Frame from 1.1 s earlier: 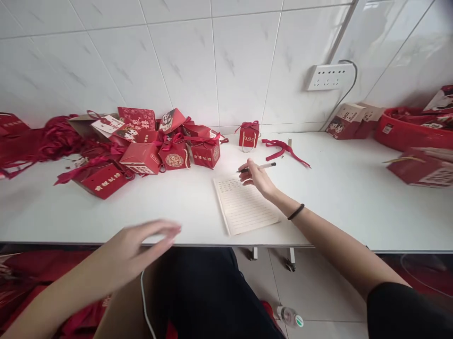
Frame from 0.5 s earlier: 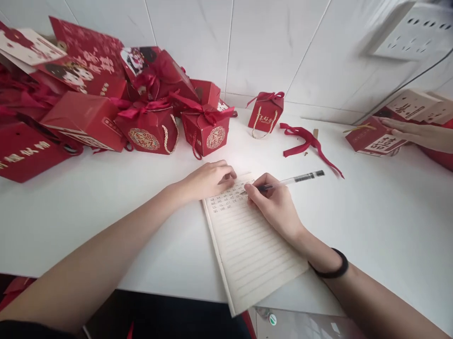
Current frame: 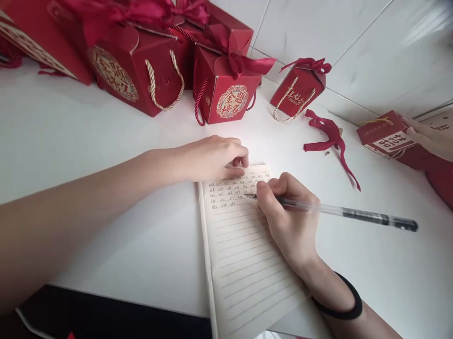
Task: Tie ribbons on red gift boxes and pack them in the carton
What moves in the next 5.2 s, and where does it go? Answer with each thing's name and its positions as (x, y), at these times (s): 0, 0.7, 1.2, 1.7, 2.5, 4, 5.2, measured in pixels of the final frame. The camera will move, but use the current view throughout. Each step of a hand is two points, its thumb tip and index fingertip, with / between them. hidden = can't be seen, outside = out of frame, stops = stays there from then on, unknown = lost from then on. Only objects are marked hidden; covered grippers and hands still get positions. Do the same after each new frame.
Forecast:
clear pen with black grip: (329, 209) (316, 198) (320, 200) (346, 185) (266, 173) hidden (275, 176)
red gift box with bow and gold rope handles: (131, 64) (131, 64) (131, 64) (131, 64) (131, 64) (290, 148) (246, 93)
left hand: (242, 172)/(241, 171) (245, 173)/(241, 173) (243, 174)/(242, 173) (240, 174)/(240, 174) (177, 60)/outside (272, 179)/(299, 75) (210, 13)/(232, 67)
right hand: (259, 184)/(275, 207) (256, 190)/(275, 209) (259, 191)/(278, 209) (296, 158)/(292, 170) (294, 161)/(282, 157) (433, 146)/(325, 141) (272, 175)/(270, 161)

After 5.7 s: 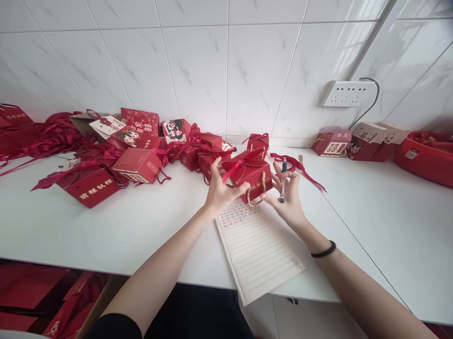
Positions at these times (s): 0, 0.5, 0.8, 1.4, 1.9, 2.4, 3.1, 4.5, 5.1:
clear pen with black grip: (283, 179) (288, 177) (269, 189) (268, 186) (269, 187) (272, 199) hidden hidden hidden
red gift box with bow and gold rope handles: (251, 177) (268, 173) (256, 167) stops
red gift box with bride in white and groom: (176, 131) (176, 131) (176, 131) (171, 126) (154, 89) (213, 123) (275, 190) (306, 241) (311, 211)
left hand: (247, 182)/(225, 159) (235, 181)/(225, 159) (178, 160)/(178, 148) (185, 130)/(167, 123) (144, 84)/(149, 92) (196, 138)/(185, 118) (296, 165)/(295, 138) (343, 180)/(314, 185) (303, 159)/(279, 156)
right hand: (262, 190)/(279, 180) (265, 181)/(283, 176) (262, 192)/(264, 189) (265, 189)/(264, 189) (274, 200)/(261, 188) (278, 146)/(267, 133) (293, 147)/(283, 146) (345, 158)/(346, 145) (342, 133)/(334, 128)

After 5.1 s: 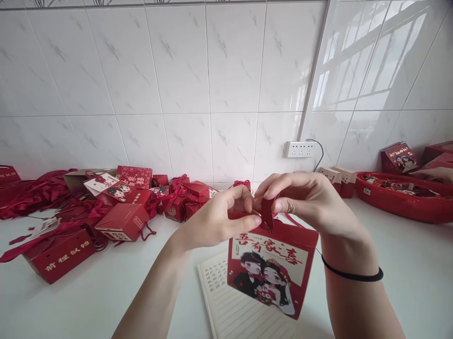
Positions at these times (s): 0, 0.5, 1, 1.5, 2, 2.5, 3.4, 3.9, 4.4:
red gift box with bride in white and groom: (270, 266) (269, 256) (270, 273) (262, 260) (267, 271) (261, 272) (256, 256) outside hidden
left hand: (262, 218)/(246, 216) (248, 200)/(261, 182) (242, 206)/(265, 184) (243, 211)/(264, 187) (247, 215)/(271, 192) (241, 204)/(254, 186) (245, 197)/(232, 161) outside/(198, 336) unknown
right hand: (273, 205)/(268, 201) (261, 194)/(256, 188) (268, 205)/(261, 196) (269, 205)/(259, 199) (266, 205)/(263, 198) (260, 201)/(263, 202) (264, 195)/(267, 193) unknown

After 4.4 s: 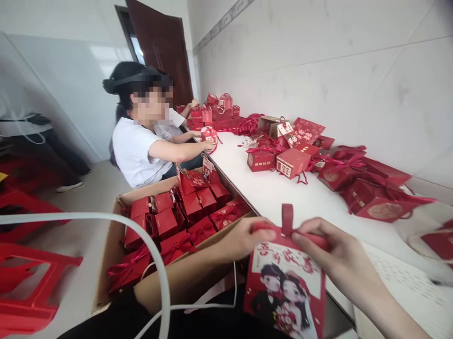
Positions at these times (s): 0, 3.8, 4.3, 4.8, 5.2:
red gift box with bride in white and groom: (285, 282) (164, 189) hidden hidden hidden
left hand: (275, 237)/(279, 238) (171, 194)/(160, 193) unknown

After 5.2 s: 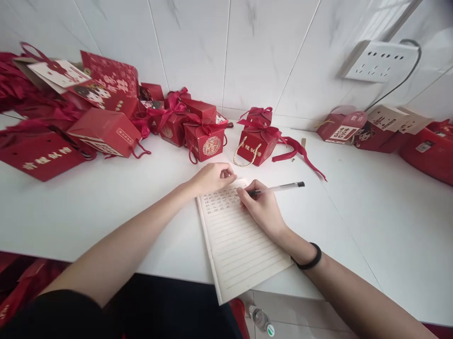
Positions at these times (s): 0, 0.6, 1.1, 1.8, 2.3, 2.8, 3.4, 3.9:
clear pen with black grip: (273, 189) (274, 192) (275, 191) (282, 186) (278, 189) (264, 187) (262, 190) (262, 190)
left hand: (235, 177)/(232, 178) (236, 191)/(233, 184) (236, 191)/(232, 184) (237, 192)/(233, 184) (232, 192)/(230, 185) (199, 145)/(192, 132) (203, 152)/(179, 130) (187, 141)/(183, 136)
right hand: (237, 188)/(245, 196) (238, 194)/(251, 202) (240, 194)/(252, 203) (247, 185)/(260, 196) (272, 169)/(266, 165) (269, 169)/(263, 167) (262, 172)/(255, 173) (263, 175)/(258, 176)

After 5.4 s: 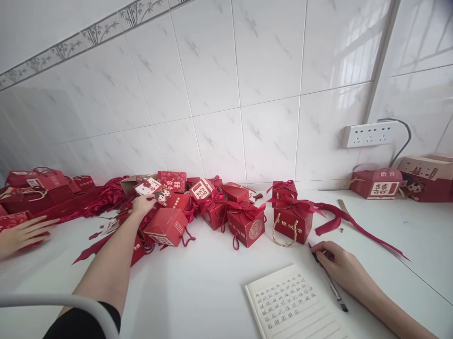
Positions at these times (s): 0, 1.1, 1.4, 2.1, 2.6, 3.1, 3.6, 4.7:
clear pen with black grip: (328, 278) (328, 278) (328, 278) (328, 278) (328, 278) (328, 278) (435, 258) (331, 226)
lined notepad: (292, 306) (292, 306) (292, 306) outside (263, 312) stops
red cartoon couple gift box with cream flap: hidden (296, 285) (301, 290) (327, 251) (320, 264) (304, 262) stops
right hand: (318, 252)/(312, 254) (395, 265)/(358, 253) (340, 270)/(338, 255) (357, 244)/(350, 252) (346, 247)/(340, 241) (395, 232)/(364, 226) (423, 252)/(426, 250) (315, 226)/(330, 224)

